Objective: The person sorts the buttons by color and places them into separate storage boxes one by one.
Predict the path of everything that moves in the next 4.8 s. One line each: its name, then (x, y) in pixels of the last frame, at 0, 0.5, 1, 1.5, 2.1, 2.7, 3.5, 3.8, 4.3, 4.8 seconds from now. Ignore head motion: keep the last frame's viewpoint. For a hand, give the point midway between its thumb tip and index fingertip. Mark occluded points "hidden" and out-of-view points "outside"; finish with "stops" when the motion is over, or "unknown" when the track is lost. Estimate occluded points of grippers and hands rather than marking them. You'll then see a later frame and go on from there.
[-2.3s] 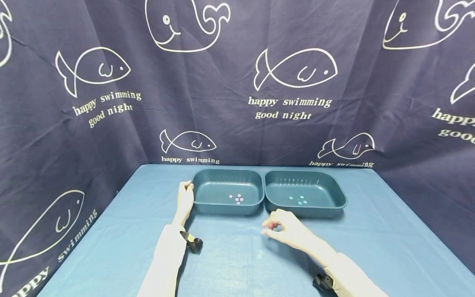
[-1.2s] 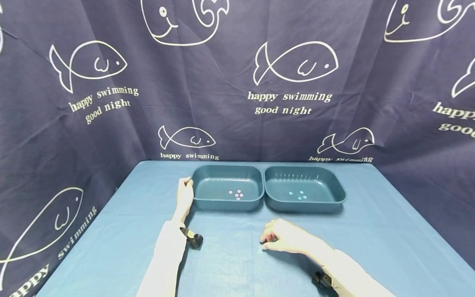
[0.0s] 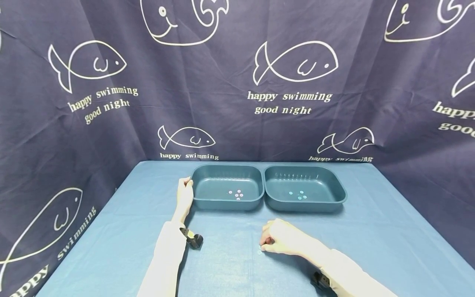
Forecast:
small light blue button: (260, 247) (260, 247) (260, 247) (260, 247) (258, 249) (259, 243) (264, 230) (267, 222) (273, 210) (282, 197)
right hand: (266, 250) (267, 250) (267, 247) (262, 250) (265, 251) (265, 244) (270, 231) (273, 223) (279, 210) (287, 198)

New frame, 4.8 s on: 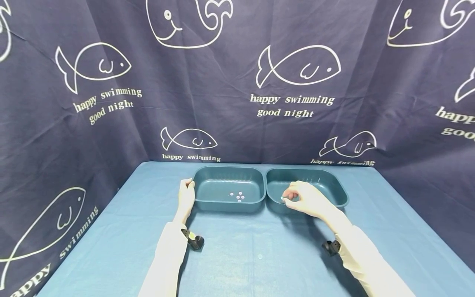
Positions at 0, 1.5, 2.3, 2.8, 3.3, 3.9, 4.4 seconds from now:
small light blue button: (284, 200) (292, 194) (297, 195) (294, 200) stops
right hand: (288, 201) (300, 196) (303, 195) (303, 195) (298, 195) (287, 203) (277, 214)

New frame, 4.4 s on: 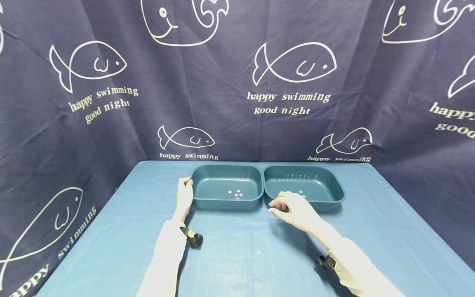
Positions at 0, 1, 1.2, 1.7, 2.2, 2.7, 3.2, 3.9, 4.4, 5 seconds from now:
small light blue button: (259, 253) (259, 253) (259, 253) (259, 253) (259, 253) (258, 253) (257, 252) (257, 250) (261, 238) (268, 219)
right hand: (274, 210) (261, 239) (260, 242) (263, 250) (264, 255) (266, 255) (264, 254) (264, 251) (267, 239) (275, 219)

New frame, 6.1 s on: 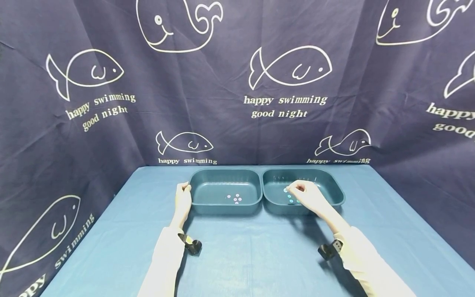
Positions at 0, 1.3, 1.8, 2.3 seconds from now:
small light blue button: (286, 190) (297, 188) (298, 190) (294, 200)
right hand: (292, 191) (306, 190) stops

